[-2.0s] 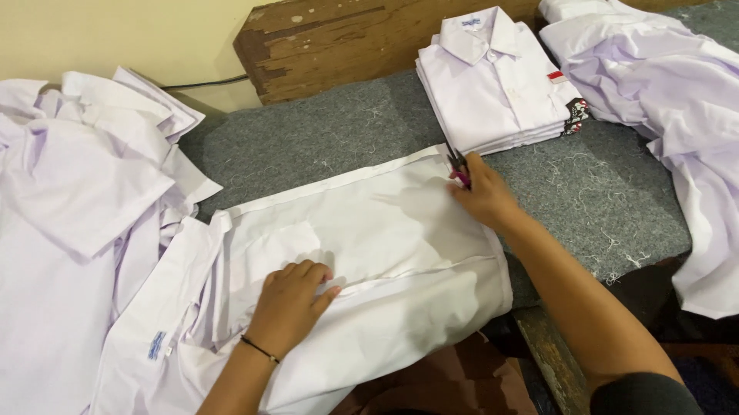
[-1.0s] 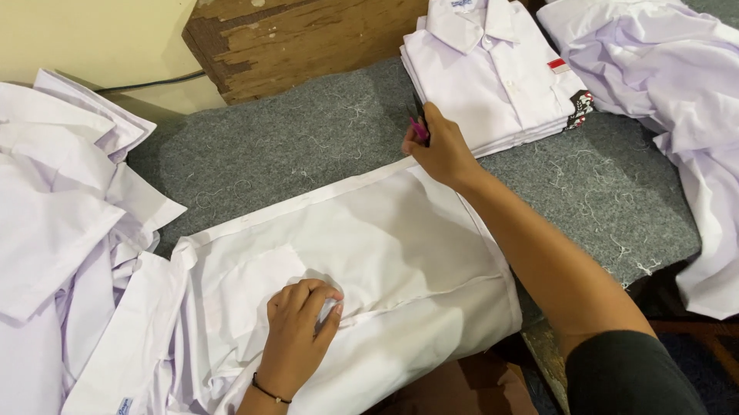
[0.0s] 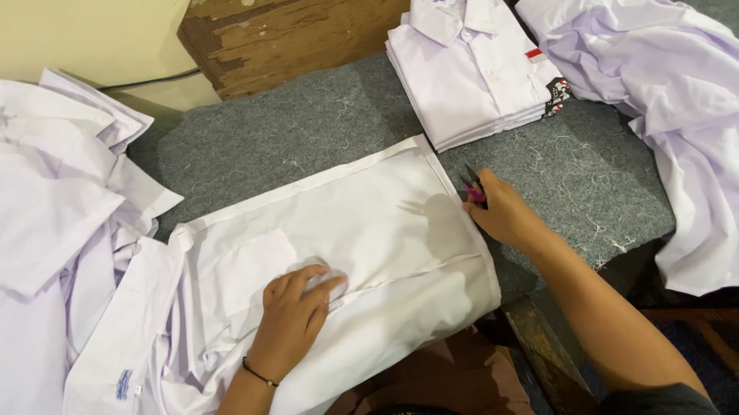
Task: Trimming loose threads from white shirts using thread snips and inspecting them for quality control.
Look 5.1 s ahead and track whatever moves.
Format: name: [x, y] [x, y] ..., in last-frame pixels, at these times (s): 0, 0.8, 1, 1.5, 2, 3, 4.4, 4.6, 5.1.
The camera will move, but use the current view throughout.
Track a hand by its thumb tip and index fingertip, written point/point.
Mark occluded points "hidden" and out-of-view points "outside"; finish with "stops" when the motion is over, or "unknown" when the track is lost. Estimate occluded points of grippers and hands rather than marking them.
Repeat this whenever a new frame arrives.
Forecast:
pink and black thread snips: [473, 189] [469, 258] [472, 260] [489, 254] [501, 240] [525, 178] [307, 131] [310, 136] [314, 180]
white shirt with blue collar label: [306, 288] [288, 324] [288, 331] [282, 340] [284, 335] [347, 298] [347, 259] [349, 257] [341, 249]
left hand: [323, 301]/[341, 282] [289, 333]/[302, 325] [282, 343]/[297, 336] [244, 367]/[251, 354] [255, 356]/[252, 352] [216, 293]/[164, 259] [202, 210]/[200, 195] [260, 214]/[260, 194] [285, 222]/[283, 217]
right hand: [468, 206]/[484, 197] [454, 269]/[458, 264] [456, 270]/[466, 266] [473, 267]/[477, 258] [482, 256]/[500, 251] [511, 177]/[516, 170] [314, 136]/[317, 136] [308, 144]/[316, 142] [304, 191]/[316, 190]

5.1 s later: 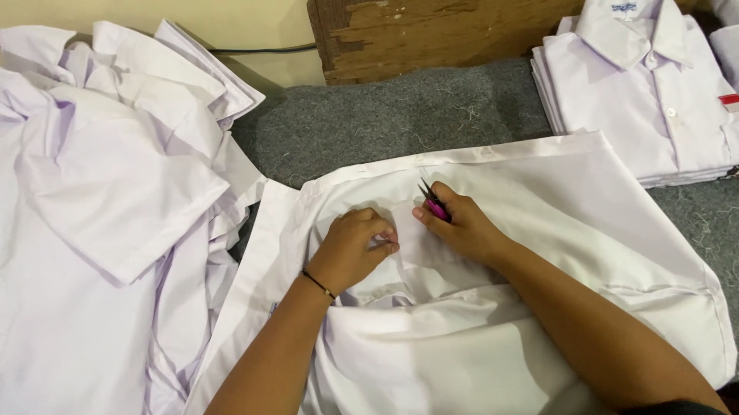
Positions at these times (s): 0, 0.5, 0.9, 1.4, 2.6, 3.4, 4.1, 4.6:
pink and black thread snips: [434, 203] [436, 202] [435, 203] [434, 204] [409, 270] [407, 273] [411, 275] [413, 275]
white shirt with blue collar label: [456, 294] [466, 293] [466, 296] [464, 296] [437, 295] stops
left hand: [396, 247]/[392, 240] [262, 167]/[270, 180] [322, 198]/[313, 176] [316, 208]/[307, 184] [376, 280]/[378, 283] [380, 279]/[376, 282] stops
right hand: [420, 214]/[433, 215] [421, 214]/[429, 215] [423, 216]/[428, 218] [421, 217]/[428, 218] [400, 278]/[399, 270] [402, 281]/[399, 274] [406, 286]/[403, 276] [409, 285]/[403, 279]

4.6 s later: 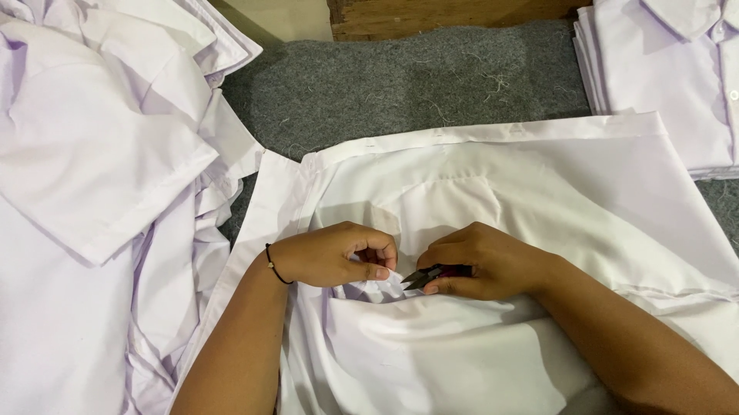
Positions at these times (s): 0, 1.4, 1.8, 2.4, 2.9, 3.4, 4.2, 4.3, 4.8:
pink and black thread snips: [430, 274] [444, 226] [444, 242] [443, 247] [439, 242] [467, 173] [526, 83] [523, 89] [531, 284]
white shirt with blue collar label: [456, 297] [459, 292] [458, 288] [458, 289] [457, 288] [473, 293] [446, 302] [444, 293] [450, 320]
left hand: [392, 271]/[387, 276] [389, 233]/[386, 214] [412, 271]/[414, 237] [409, 274]/[413, 233] [401, 266]/[407, 229] [308, 199]/[288, 164] [182, 294]/[164, 220] [182, 284]/[166, 220] [387, 354]/[385, 308]
right hand: [424, 286]/[417, 278] [435, 232]/[431, 212] [438, 258]/[440, 239] [436, 256]/[428, 247] [432, 255]/[430, 241] [460, 186]/[466, 136] [521, 99]/[525, 97] [517, 101]/[518, 99] [527, 293]/[522, 284]

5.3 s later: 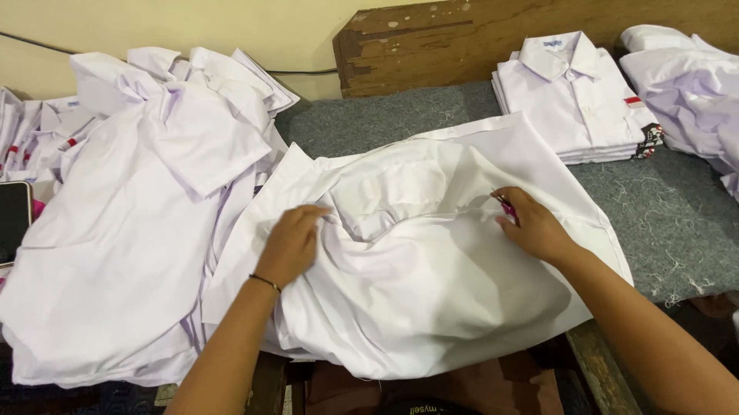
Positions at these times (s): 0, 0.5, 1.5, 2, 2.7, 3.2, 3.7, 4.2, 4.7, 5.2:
pink and black thread snips: [506, 206] [520, 206] [507, 214] [585, 220] [575, 216] [572, 222] [500, 145] [511, 126] [503, 124] [506, 146]
white shirt with blue collar label: [416, 240] [414, 238] [373, 245] [369, 248] [360, 260] [361, 261] [357, 263] [357, 257] [357, 243] [358, 238]
left hand: [318, 228]/[330, 228] [282, 223]/[290, 220] [186, 214]/[189, 178] [370, 239]/[374, 220] [340, 275]/[342, 275] [352, 270]/[350, 280] [324, 188]/[323, 173] [322, 180]/[318, 179] [311, 151]/[302, 153] [348, 179]/[339, 157]
right hand: [498, 217]/[497, 199] [511, 220]/[515, 207] [504, 225]/[502, 221] [562, 232]/[586, 231] [553, 226]/[570, 227] [551, 228]/[571, 234] [496, 156]/[503, 147] [515, 138]/[520, 132] [509, 134]/[511, 127] [500, 151]/[509, 150]

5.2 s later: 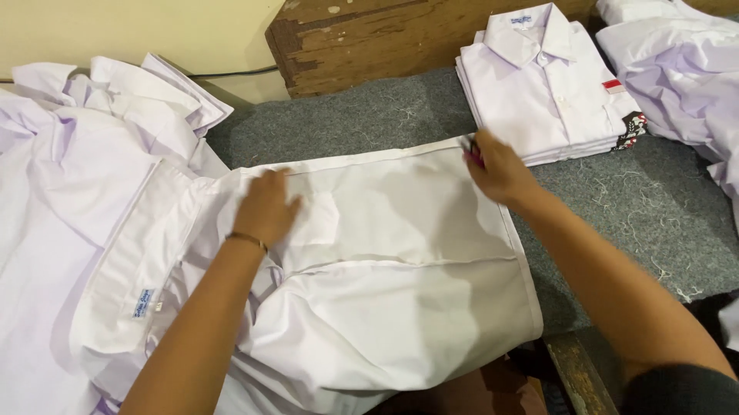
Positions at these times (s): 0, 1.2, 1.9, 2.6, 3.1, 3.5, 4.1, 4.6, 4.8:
pink and black thread snips: [473, 153] [518, 229] [382, 269] [358, 281] [353, 280] stops
white shirt with blue collar label: [314, 274] [312, 288] [307, 292] [303, 287] stops
left hand: [297, 203]/[284, 178] [300, 288]/[298, 288] [340, 290]/[338, 272] [333, 282]/[335, 280] stops
right hand: [466, 159]/[477, 157] [509, 247]/[512, 234] [378, 278]/[379, 262] [354, 288]/[356, 274] stops

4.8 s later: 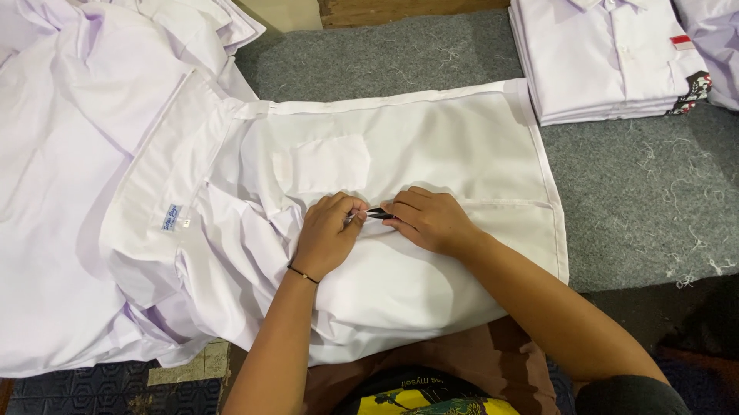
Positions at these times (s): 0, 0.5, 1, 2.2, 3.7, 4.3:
pink and black thread snips: [383, 214] [380, 215] [381, 215] [383, 215] [518, 183] [540, 191]
white shirt with blue collar label: [334, 216] [334, 216] [333, 216] [333, 216] [344, 220] [349, 219]
left hand: [365, 214]/[366, 216] [364, 214]/[365, 216] [363, 214]/[365, 216] [363, 215]/[365, 215] [380, 211]/[382, 202] [504, 206]/[502, 203]
right hand: [384, 222]/[386, 210] [382, 221]/[386, 211] [384, 223]/[388, 212] [385, 219]/[387, 210] [515, 186]/[512, 178] [539, 194]/[537, 184]

